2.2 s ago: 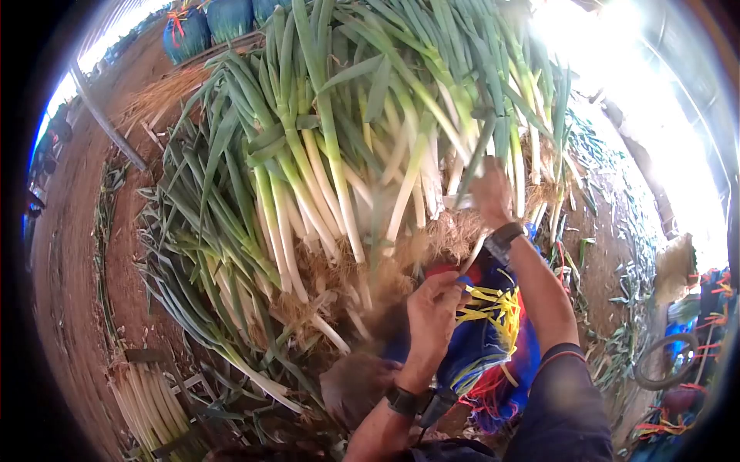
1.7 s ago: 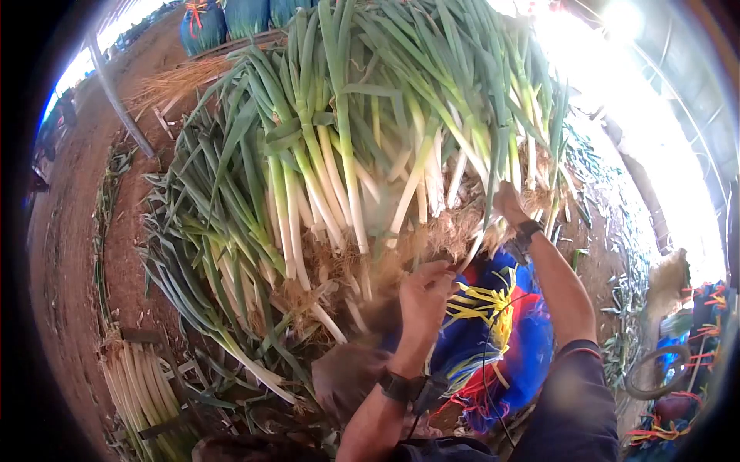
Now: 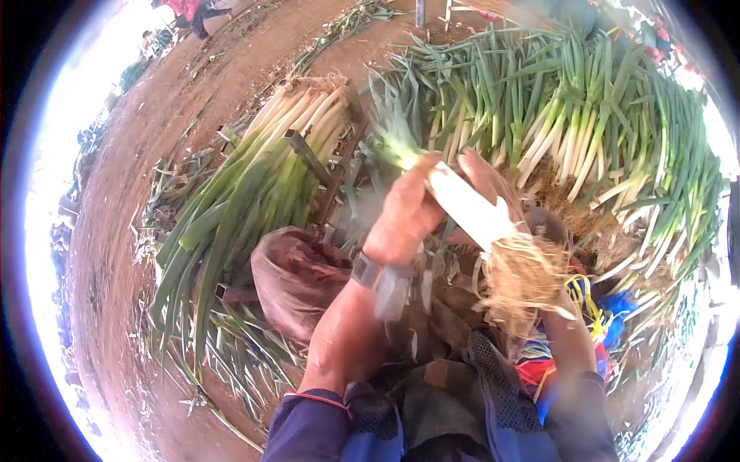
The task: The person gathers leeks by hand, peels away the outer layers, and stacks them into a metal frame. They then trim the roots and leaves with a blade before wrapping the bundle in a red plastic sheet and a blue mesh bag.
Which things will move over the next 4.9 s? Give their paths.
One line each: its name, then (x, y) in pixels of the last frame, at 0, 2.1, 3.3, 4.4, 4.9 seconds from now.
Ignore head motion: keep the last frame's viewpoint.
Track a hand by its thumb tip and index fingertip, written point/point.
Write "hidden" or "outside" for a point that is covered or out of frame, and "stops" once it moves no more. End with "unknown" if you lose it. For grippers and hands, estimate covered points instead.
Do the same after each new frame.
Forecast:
first bunch of leeks: (434, 176) hidden (246, 148) (238, 147) hidden

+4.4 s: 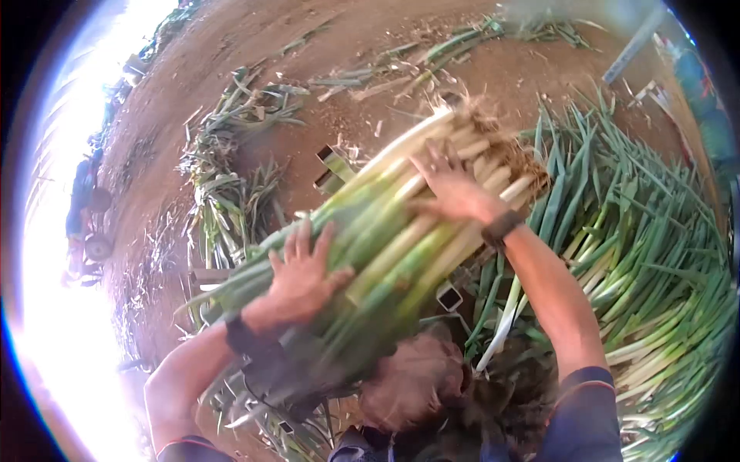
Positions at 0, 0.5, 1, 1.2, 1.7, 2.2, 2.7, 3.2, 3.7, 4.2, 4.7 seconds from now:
pair of leeks: (521, 280) (521, 280) (527, 288) (519, 296) (502, 412) (525, 453) (547, 452) outside outside hidden hidden
left hand: (347, 266)/(324, 218) (331, 254)/(322, 207) (332, 249)/(321, 204) (336, 253)/(324, 202) (445, 430)/(501, 413) (533, 446)/(542, 430) outside/(566, 460) outside outside/(570, 448) unknown
right hand: (402, 206)/(411, 145) (546, 258)/(545, 267) (501, 330)/(504, 319) (498, 344)/(487, 333) (499, 458)/(485, 452) outside outside unknown

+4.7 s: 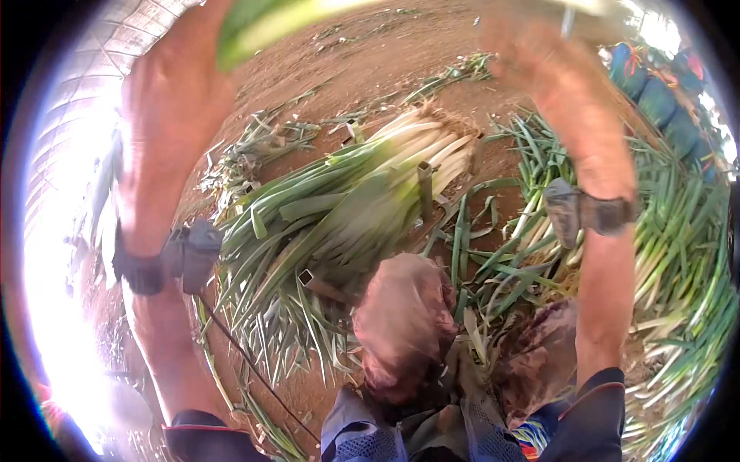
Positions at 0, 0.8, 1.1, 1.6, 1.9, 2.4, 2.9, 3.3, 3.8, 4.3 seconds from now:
pair of leeks: (257, 25) (359, 141) (357, 145) (355, 147) (358, 149) hidden hidden hidden hidden hidden
bunch of three leeks: hidden hidden hidden hidden hidden hidden (596, 238) (581, 257) (579, 230) (556, 244)
left hand: (218, 58)/(237, 7) (349, 151)/(345, 143) (355, 157)/(351, 146) (370, 150)/(354, 145) (363, 154)/(349, 146) (355, 155)/(351, 147) (351, 150)/(348, 145) (351, 148)/(345, 138) (492, 213)/(483, 198) (525, 298)/(519, 301)
right hand: (574, 70)/(541, 49) (388, 123)/(395, 115) (373, 138)/(378, 126) unknown

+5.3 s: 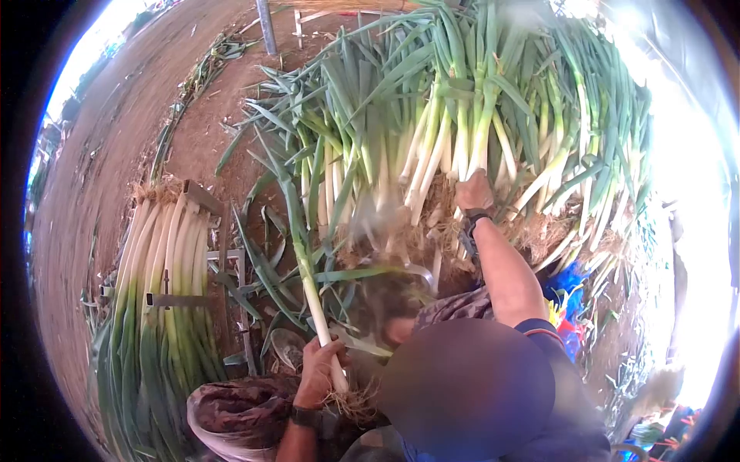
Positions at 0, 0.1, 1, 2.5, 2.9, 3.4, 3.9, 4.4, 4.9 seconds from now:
bunch of three leeks: (303, 254) (302, 259) (297, 316) (274, 400) (279, 402) (274, 409) outside outside outside
left hand: (339, 338)/(339, 336) (338, 340)/(336, 336) (332, 364)/(338, 356) outside/(308, 454) outside/(311, 455) outside/(312, 456) outside/(253, 450) (328, 461)/(318, 430) outside/(326, 420)
right hand: (458, 174)/(473, 170) (451, 178)/(465, 176) (338, 359)/(334, 354) (325, 217)/(321, 206) (300, 329)/(302, 318) (336, 205)/(334, 179) (264, 437)/(243, 424) outside/(157, 460) outside/(163, 404)

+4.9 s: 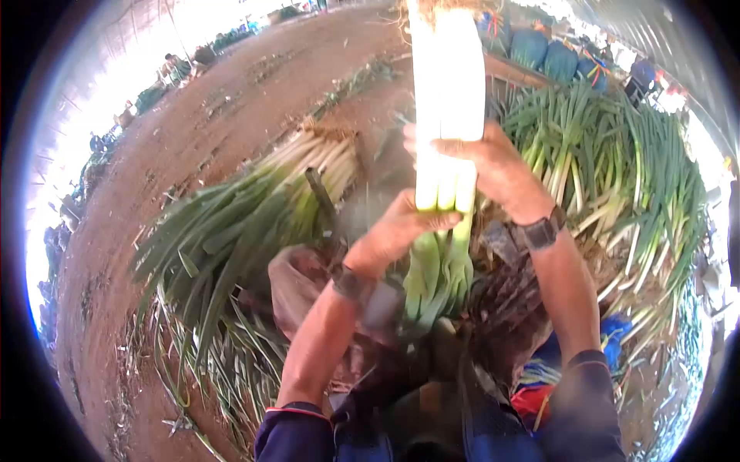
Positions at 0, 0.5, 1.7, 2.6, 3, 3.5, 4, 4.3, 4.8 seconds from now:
bunch of three leeks: (444, 196) (443, 209) (147, 169) (204, 224) (272, 190) (271, 202) (267, 205) (267, 205) hidden
left hand: (458, 215)/(463, 198) (443, 229)/(466, 188) (141, 230)/(141, 110) (216, 227)/(219, 188) (273, 182)/(271, 171) (287, 192)/(274, 160) (271, 219)/(258, 187) (268, 224)/(263, 184) (268, 222)/(257, 188)
right hand: (436, 141)/(424, 113) (427, 135)/(405, 113) (377, 13)/(357, 28) (365, 197)/(363, 183) (351, 182)/(351, 176) (296, 159)/(303, 145) (290, 166)/(299, 152) (319, 154)/(325, 144) (479, 196)/(492, 193)

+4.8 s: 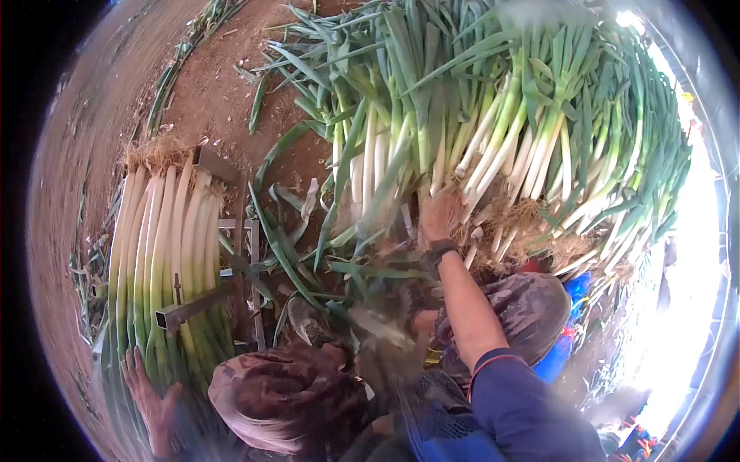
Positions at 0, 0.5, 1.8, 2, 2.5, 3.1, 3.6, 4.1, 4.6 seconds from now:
small bunch of leeks with roots: (438, 139) (438, 148) (416, 120) (468, 111) (483, 117) (338, 341) (400, 389) outside outside
right hand: (423, 187)/(443, 178) (430, 230)/(430, 223) (446, 209)/(459, 204) (470, 184)/(486, 184) (511, 199)/(513, 198) (434, 376)/(444, 353) (526, 456)/(515, 425) unknown

